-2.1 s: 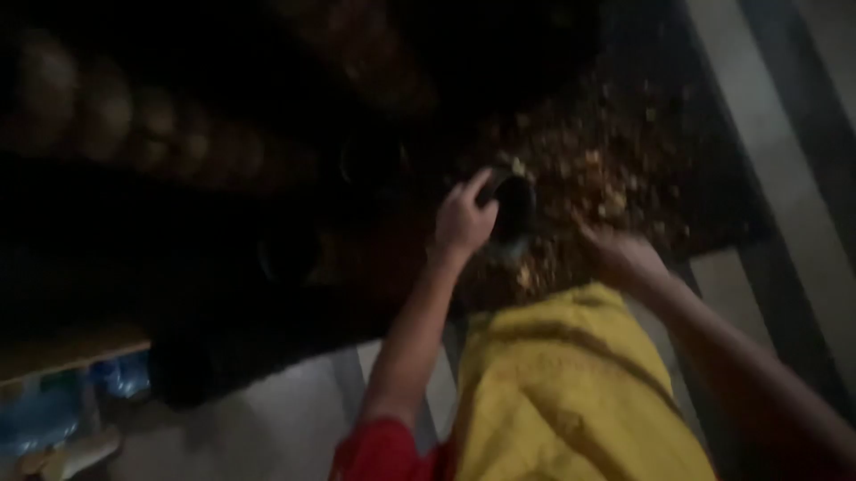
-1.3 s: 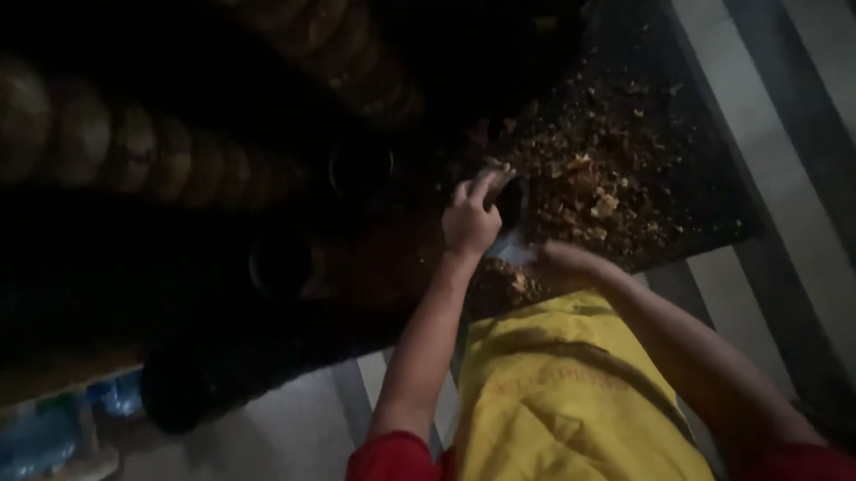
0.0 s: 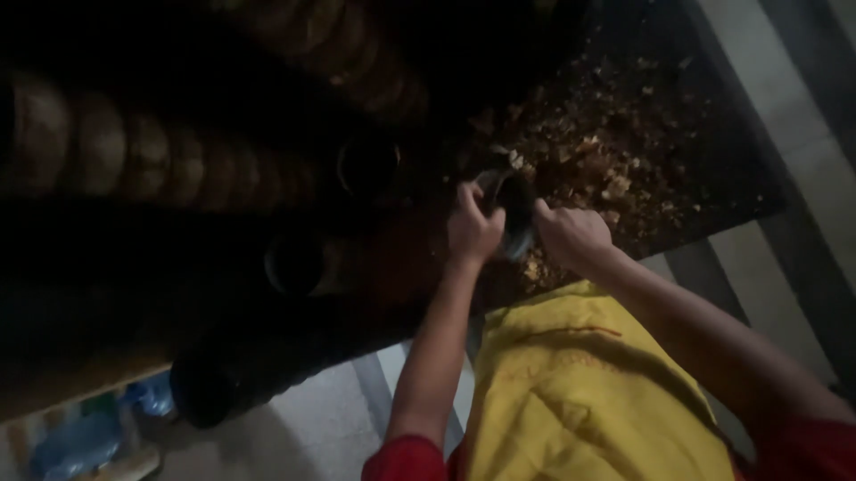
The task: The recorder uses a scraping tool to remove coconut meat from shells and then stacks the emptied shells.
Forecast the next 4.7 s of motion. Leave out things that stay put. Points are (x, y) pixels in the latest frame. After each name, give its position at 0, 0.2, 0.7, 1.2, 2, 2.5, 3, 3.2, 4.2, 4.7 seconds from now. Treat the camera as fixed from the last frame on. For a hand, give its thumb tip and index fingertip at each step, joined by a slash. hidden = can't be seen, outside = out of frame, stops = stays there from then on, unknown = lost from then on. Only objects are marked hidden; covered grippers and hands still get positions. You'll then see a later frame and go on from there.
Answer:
metal scraping knife: (527, 198) (519, 226) (535, 200) (548, 210) (574, 164) (563, 195) (542, 179) (557, 187) (565, 224) (569, 205)
round tarnished metal tin: (503, 211) (505, 210) (500, 207) (499, 205) (519, 178) (496, 200) (477, 204) (474, 205) (518, 212) (491, 215)
left hand: (488, 204)/(479, 179) (481, 202)/(474, 173) (480, 212)/(478, 181) (496, 202)/(481, 184) (519, 211)/(496, 208) (478, 217)/(461, 201) (449, 220)/(421, 214) (467, 220)/(438, 204) (511, 215)/(496, 166) (458, 220)/(432, 197)
right hand: (550, 227)/(546, 214) (535, 245)/(538, 239) (556, 227)/(559, 223) (562, 234)/(568, 219) (575, 182)/(572, 185) (591, 218)/(587, 200) (576, 209)/(576, 197) (590, 228)/(590, 208) (591, 243)/(595, 235) (601, 234)/(608, 231)

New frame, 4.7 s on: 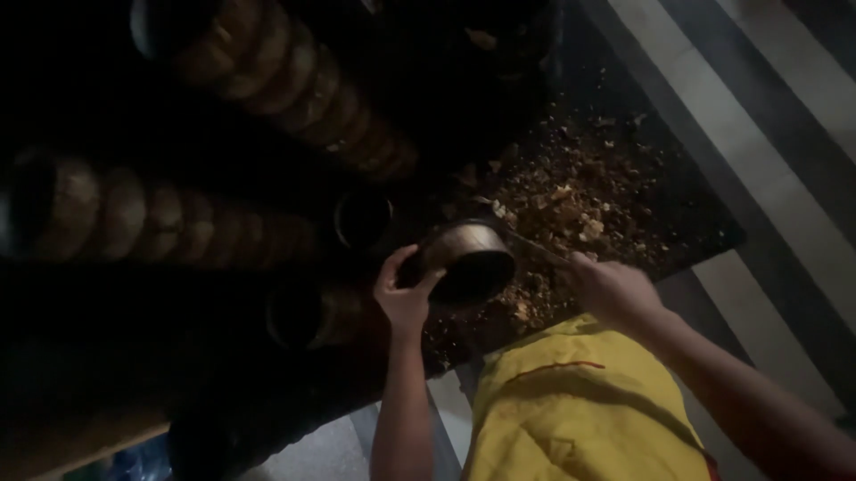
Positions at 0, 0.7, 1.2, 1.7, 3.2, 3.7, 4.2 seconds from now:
metal scraping knife: (542, 250) (513, 244) (653, 248) (649, 252) (527, 256) (536, 259) (519, 254)
round tarnished metal tin: (468, 263) (455, 265) (311, 307) (278, 317) stops
round tarnished metal tin: (365, 222) (365, 222) (365, 222) (365, 222) (471, 267) (485, 249) (482, 277)
left hand: (440, 269)/(414, 249) (434, 274)/(447, 266) (288, 334)/(298, 350) (310, 320)/(317, 309) (461, 268)/(443, 240) (467, 275)/(454, 240) (467, 287)/(447, 255)
right hand: (572, 276)/(580, 273) (525, 290)/(519, 267) (690, 241)/(680, 254) (666, 275)/(650, 281) (555, 284)/(553, 272) (560, 281)/(565, 275) (553, 274)/(558, 270)

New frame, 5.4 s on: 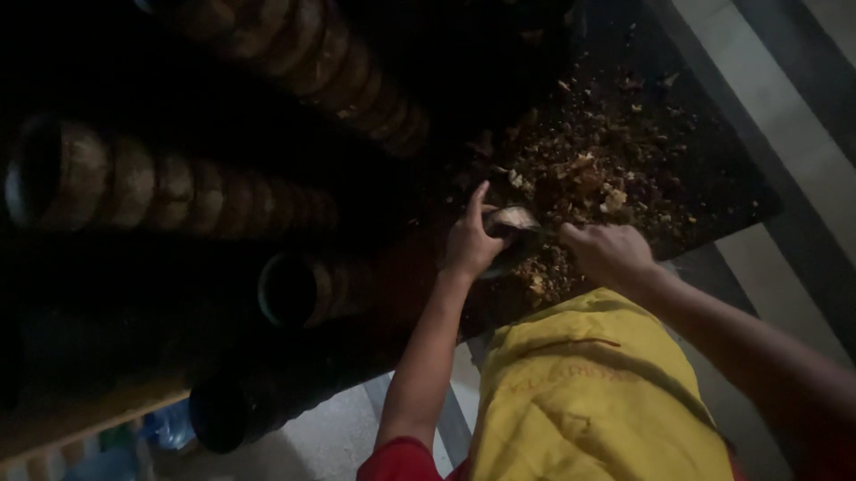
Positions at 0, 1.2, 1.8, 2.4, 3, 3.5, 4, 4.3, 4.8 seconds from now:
metal scraping knife: (548, 230) (582, 182) (568, 203) (547, 233) (553, 196) (557, 207) (529, 235) (541, 212) (540, 220)
round tarnished metal tin: (507, 238) (521, 197) (522, 193) (523, 196) (511, 222) (515, 215) (516, 229) (516, 223) (507, 234)
left hand: (499, 236)/(484, 184) (515, 189)/(521, 157) (508, 173)/(512, 150) (508, 182)/(510, 157) (501, 199)/(487, 188) (489, 221)/(492, 190) (488, 224)/(484, 194) (489, 229)/(489, 198) (506, 220)/(487, 210)
right hand: (577, 241)/(572, 238) (595, 226)/(589, 205) (590, 235)/(588, 225) (567, 237)/(578, 225) (569, 231)/(571, 207) (569, 240)/(569, 212) (544, 267)/(542, 251) (555, 239)/(555, 224) (560, 246)/(558, 231)

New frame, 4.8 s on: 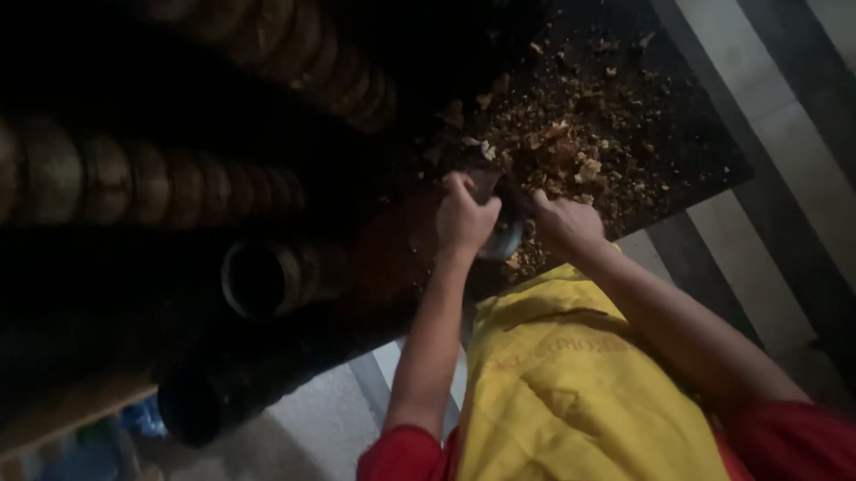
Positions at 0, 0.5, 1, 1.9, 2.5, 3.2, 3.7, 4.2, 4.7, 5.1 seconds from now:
metal scraping knife: (524, 195) (578, 169) (549, 165) (537, 178) (539, 178) (582, 135) (519, 237) (621, 164) (604, 184) (589, 191)
round tarnished metal tin: (491, 214) (463, 175) (476, 171) (477, 206) (471, 208) (464, 193) (466, 185) (304, 251) (270, 274) (253, 293)
left hand: (490, 197)/(469, 187) (455, 186)/(435, 193) (475, 192)/(455, 179) (467, 205)/(447, 180) (458, 220)/(434, 198) (441, 210)/(419, 203) (420, 216)/(425, 209) (261, 279)/(268, 290) (244, 295)/(232, 300) outside
right hand: (545, 221)/(543, 206) (570, 183)/(558, 180) (552, 186)/(545, 192) (566, 198)/(553, 190) (576, 204)/(577, 200) (583, 175)/(578, 175) (529, 233)/(540, 251) (635, 187)/(636, 197) (614, 208)/(611, 215) (653, 189)/(644, 191)

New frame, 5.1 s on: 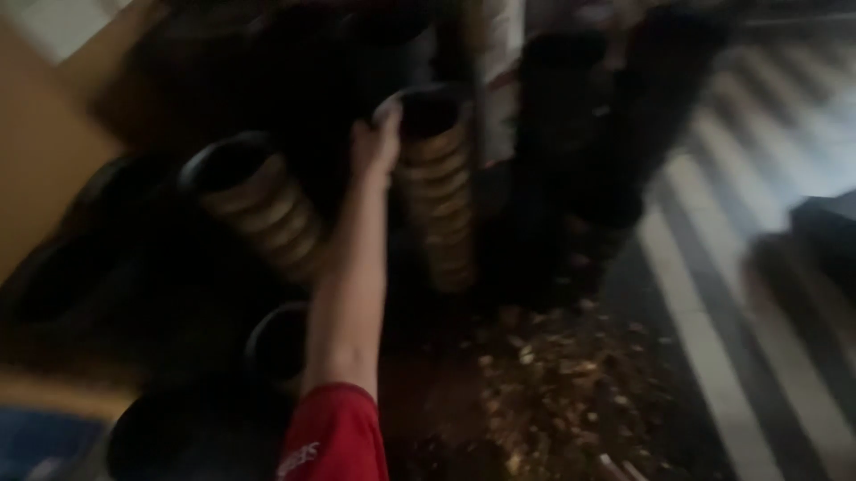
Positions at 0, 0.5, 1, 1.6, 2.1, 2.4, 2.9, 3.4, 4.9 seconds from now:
metal scraping knife: (600, 405) (581, 401) (558, 396) (539, 375) (532, 405) (553, 400) (556, 411) (547, 410) (531, 421)
round tarnished metal tin: (425, 118) (407, 335) (488, 378) (470, 380) (479, 394) (478, 404) (479, 407) (485, 401) (505, 387)
left hand: (394, 116)/(368, 118) (388, 305)/(387, 282) (463, 389)/(478, 378) (449, 411)/(440, 399) (456, 406)/(455, 410) (439, 403)/(445, 370) (443, 400)/(449, 370) (444, 399)/(449, 357) (503, 367)/(513, 347)
right hand: (656, 434)/(648, 433) outside (564, 440)/(566, 425) (553, 430)/(557, 419) (560, 447)/(566, 451) (573, 442)/(570, 427) (575, 443)/(569, 433) (572, 452)/(571, 448) (545, 437)/(527, 415)

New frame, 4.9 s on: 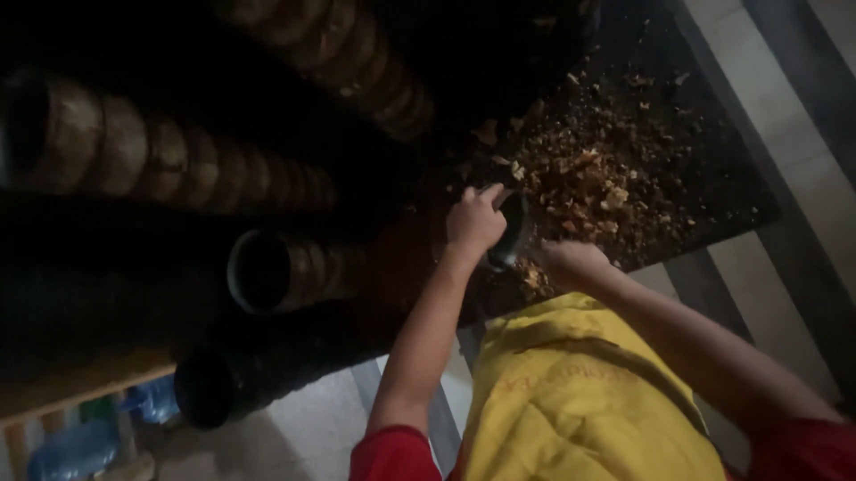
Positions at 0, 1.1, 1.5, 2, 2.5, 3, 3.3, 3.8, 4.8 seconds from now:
metal scraping knife: (532, 250) (537, 229) (527, 230) (538, 230) (538, 248) (557, 186) (576, 196) (571, 224) hidden
round tarnished metal tin: (499, 226) (494, 230) (494, 257) (494, 230) (498, 231) (511, 196) (468, 208) (367, 228) (233, 281)
left hand: (489, 209)/(495, 184) (478, 230)/(478, 201) (486, 233)/(470, 212) (477, 241)/(480, 203) (483, 228)/(472, 218) (507, 228)/(487, 227) (424, 222)/(417, 211) (318, 253)/(321, 253) (230, 147)/(236, 131)
right hand: (549, 260)/(527, 245) (550, 254)/(554, 221) (542, 251)/(543, 232) (554, 255)/(552, 222) (555, 261)/(555, 257) (557, 209)/(547, 206) (568, 217)/(558, 222) (583, 238)/(570, 247) unknown

